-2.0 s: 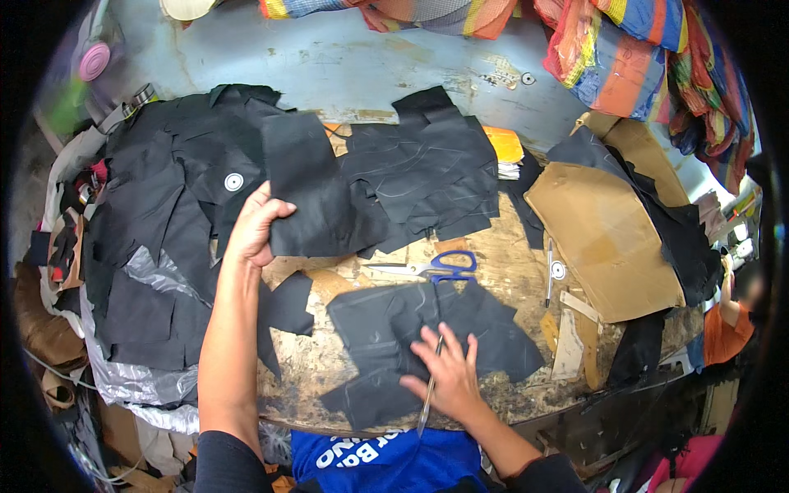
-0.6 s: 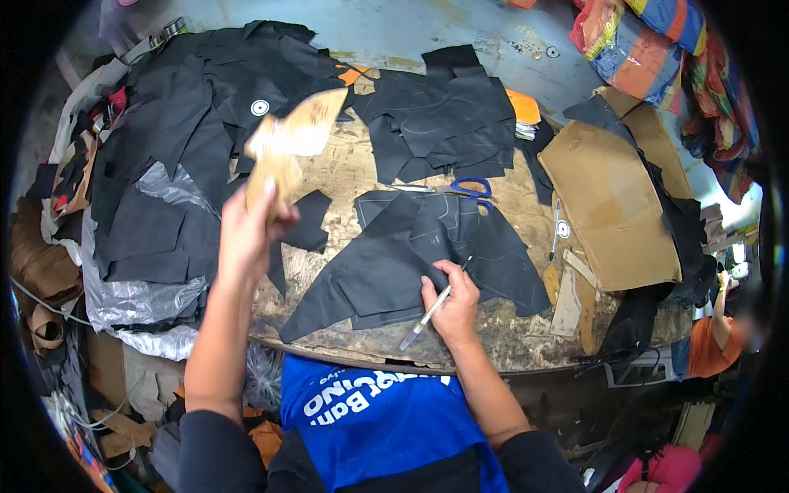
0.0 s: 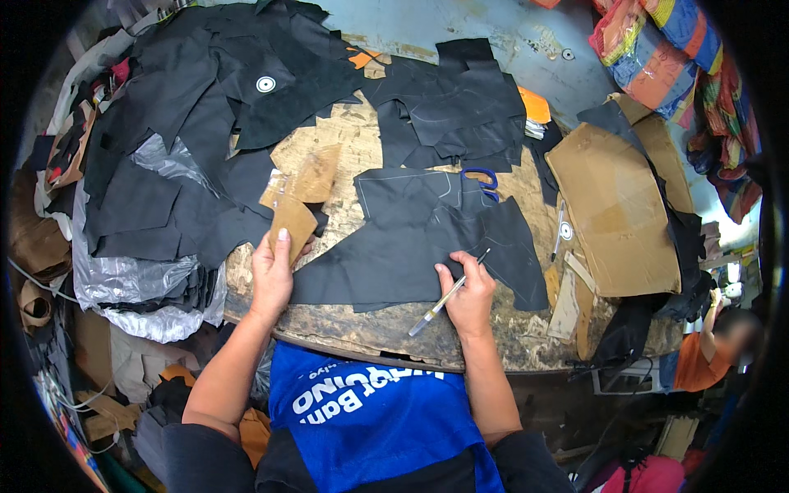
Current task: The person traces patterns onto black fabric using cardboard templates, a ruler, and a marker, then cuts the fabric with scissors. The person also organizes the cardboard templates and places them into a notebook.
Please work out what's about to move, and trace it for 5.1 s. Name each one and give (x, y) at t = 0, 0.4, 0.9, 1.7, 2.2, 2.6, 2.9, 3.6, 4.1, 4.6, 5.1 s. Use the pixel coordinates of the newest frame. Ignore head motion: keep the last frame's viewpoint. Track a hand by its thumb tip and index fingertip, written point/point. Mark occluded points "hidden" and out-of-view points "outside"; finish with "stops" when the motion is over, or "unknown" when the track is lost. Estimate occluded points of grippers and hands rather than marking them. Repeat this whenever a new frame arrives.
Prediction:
clear marking pen: (448, 296) (462, 296) (472, 303) (469, 310) (536, 310) (458, 269) (378, 329) (368, 326) (391, 264) (420, 239) (431, 233)
wing-shaped cardboard template: (300, 197) (375, 277) (390, 276) (404, 273) (408, 271) (400, 269) (415, 268) (419, 266) (417, 266) (404, 273) (401, 272)
left hand: (287, 231)/(301, 229) (341, 278)/(339, 257) (423, 324)/(411, 283) (443, 330)/(429, 281) (457, 331)/(438, 278) (450, 330)/(445, 287) (460, 331)/(444, 275) (436, 317)/(431, 270) (448, 315)/(443, 275) (456, 336)/(446, 287) (457, 337)/(442, 285)
right hand: (439, 267)/(455, 255) (449, 273)/(471, 257) (465, 271)/(476, 257) (469, 279)/(479, 259) (532, 261)/(516, 248) (397, 272)/(396, 266) (355, 299)/(348, 285) (335, 290)/(326, 276) (357, 285)/(360, 279) (390, 253)/(395, 249) (400, 238)/(403, 235)

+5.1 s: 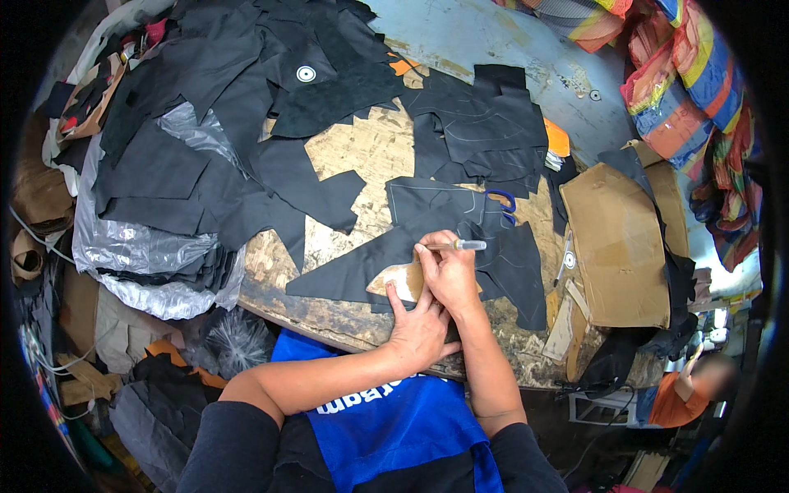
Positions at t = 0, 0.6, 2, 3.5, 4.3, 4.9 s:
clear marking pen: (451, 245) (481, 264) (424, 303) (505, 311) (502, 295) (464, 252)
wing-shaped cardboard template: (414, 279) (419, 277) (429, 279) (361, 235) (413, 275) (410, 277)
left hand: (460, 347)/(452, 296) (459, 346)/(447, 288) (463, 252)/(433, 267) (335, 248)/(315, 212) (442, 346)/(442, 296) (439, 340)/(440, 299)
right hand: (421, 246)/(424, 244) (451, 257)/(453, 257) (394, 299)/(396, 295) (469, 293)/(466, 295) (469, 266)/(468, 259) (428, 245)/(430, 247)

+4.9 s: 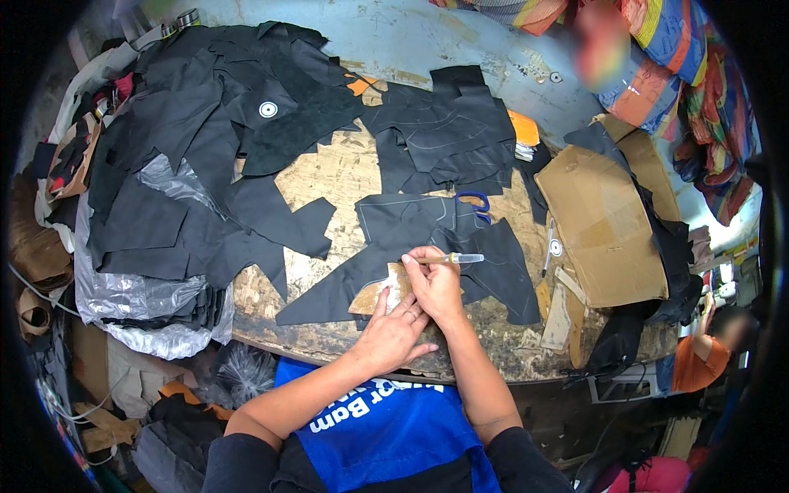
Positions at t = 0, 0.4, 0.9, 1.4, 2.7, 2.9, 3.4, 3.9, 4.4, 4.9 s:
clear marking pen: (441, 259) (434, 255) (454, 258) (510, 271) (421, 307) (431, 308) (584, 339) (470, 330) (423, 295) (365, 318)
wing-shaped cardboard template: (394, 291) (393, 290) (395, 289) (405, 288) (399, 290) (401, 293) (576, 307) stops
triangular black fabric piece: (380, 274) (380, 274) (380, 274) (380, 274) (380, 274) (380, 274) (398, 278) (389, 275) (381, 274) (350, 263)
large black fabric with traced outlines: (414, 222) (414, 222) (414, 222) (414, 222) (414, 222) (414, 222) (414, 222) (407, 222) (361, 221) (330, 221)
small black fabric piece: (503, 265) (503, 265) (503, 265) (503, 265) (503, 265) (503, 265) (503, 265) (503, 265) (438, 249) (391, 254)
left hand: (432, 348)/(428, 307) (430, 347)/(429, 308) (428, 346)/(428, 305) (428, 346)/(429, 307) (418, 347)/(421, 301) (419, 347)/(423, 308) (390, 303)/(361, 259) (330, 286)/(316, 274) (346, 293)/(338, 279) (326, 285)/(316, 281)
right hand: (405, 257)/(408, 259) (404, 257)/(408, 259) (415, 255)/(417, 258) (481, 250)/(480, 251) (412, 290)/(422, 275) (418, 291)/(427, 282) (580, 315)/(588, 308) (464, 305)/(480, 293) (422, 279)/(428, 270) (362, 285)/(360, 277)

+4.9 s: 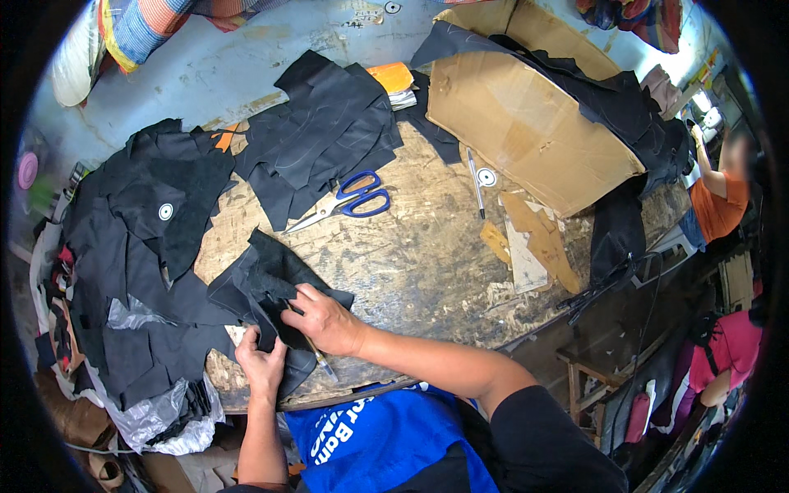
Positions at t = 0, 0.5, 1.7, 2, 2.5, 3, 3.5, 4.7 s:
clear marking pen: (316, 351) (347, 326) (434, 212) (400, 221) (394, 254) (509, 262) (542, 274) (419, 285)
triangular black fabric piece: (281, 308) (281, 300) (281, 318) (258, 329) (250, 326) (252, 324) (252, 317) (229, 329)
large black fabric with traced outlines: (244, 283) (240, 280) (238, 278) (219, 286) (221, 283) (222, 277) (222, 277) (222, 286)
small black fabric piece: (308, 283) (316, 299) (352, 263) (324, 283) stops
blue-handled scissors: (340, 202) (340, 202) (419, 165) (425, 168) stops
small tan cardboard template: hidden hidden (363, 192) (370, 199) (371, 237) (368, 274) stops
left hand: (279, 335)/(269, 336) (279, 335)/(267, 336) (247, 336)/(238, 329) (218, 343)/(212, 332) (209, 331)/(201, 323) (208, 329)/(200, 321) (207, 326)/(198, 318) (177, 343)/(173, 334)
right hand: (297, 324)/(293, 318) (311, 302)/(302, 291) (426, 187)/(425, 175) (380, 208)/(380, 197) (392, 233)/(382, 230) (486, 249)/(508, 222) (528, 267)/(548, 244) (385, 274)/(405, 249)

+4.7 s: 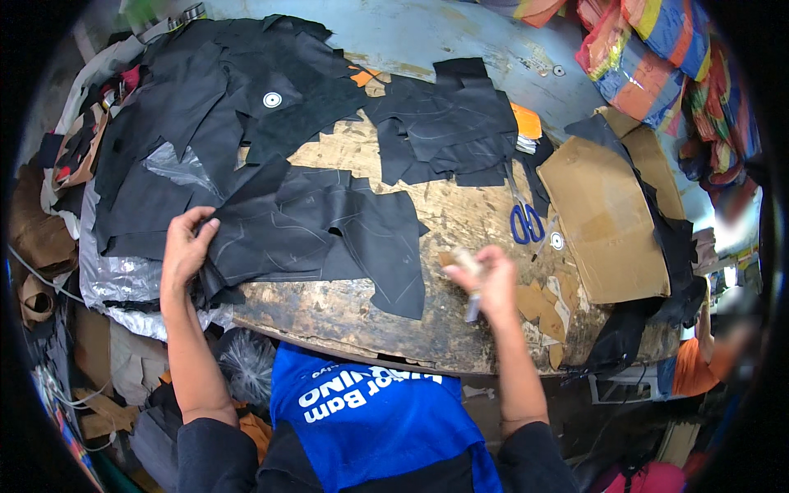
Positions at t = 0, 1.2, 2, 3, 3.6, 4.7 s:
clear marking pen: (475, 293) (709, 226) (449, 278) (447, 310) (495, 271) (477, 266)
triangular black fabric piece: (269, 240) (346, 263) (415, 313) (370, 305) stops
large black fabric with traced outlines: (296, 197) (316, 220) stops
small black fabric piece: (387, 249) (621, 151) hidden hidden hidden hidden
white ruler-like strip: (466, 261) hidden (400, 276) (400, 281) stops
left hand: (214, 222)/(213, 212) (289, 293)/(300, 240) (382, 348)/(390, 315) (414, 346)/(423, 325) (432, 349)/(427, 302) (428, 348)/(425, 301)
right hand: (452, 270)/(479, 259) (699, 167)/(708, 163) (412, 262)/(417, 256) (426, 291)/(430, 281) (454, 267)/(453, 260) (439, 270)/(443, 272)

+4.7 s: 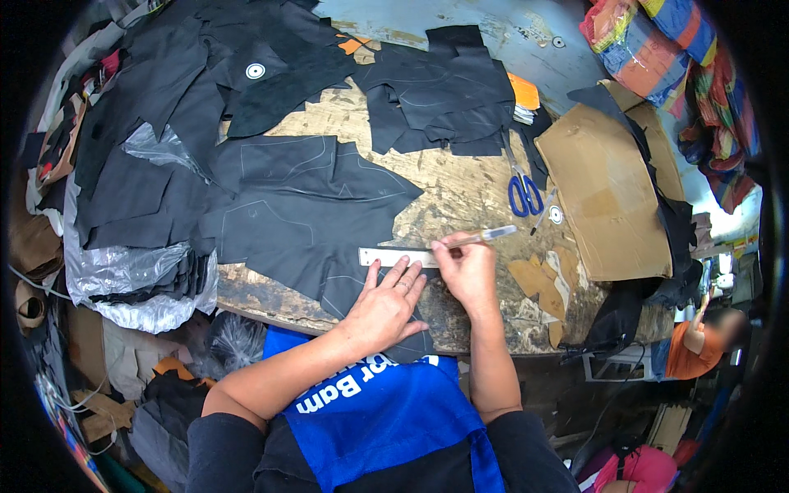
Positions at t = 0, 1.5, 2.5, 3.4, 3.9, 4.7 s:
clear marking pen: (475, 239) (503, 266) (447, 262) (341, 238) (304, 233) (402, 228)
white ruler-like strip: (399, 258) (401, 258) (326, 277) (310, 262) (303, 265) (313, 262)
left hand: (424, 327)/(420, 277) (430, 311)/(423, 266) (360, 342)/(340, 287) (359, 324)/(340, 277) (361, 323)/(346, 279) (356, 305)/(338, 266)
right hand: (434, 244)/(438, 245) (457, 254)/(458, 256) (399, 257)/(402, 257) (299, 261)/(303, 258) (275, 256)/(278, 251) (359, 238)/(365, 244)

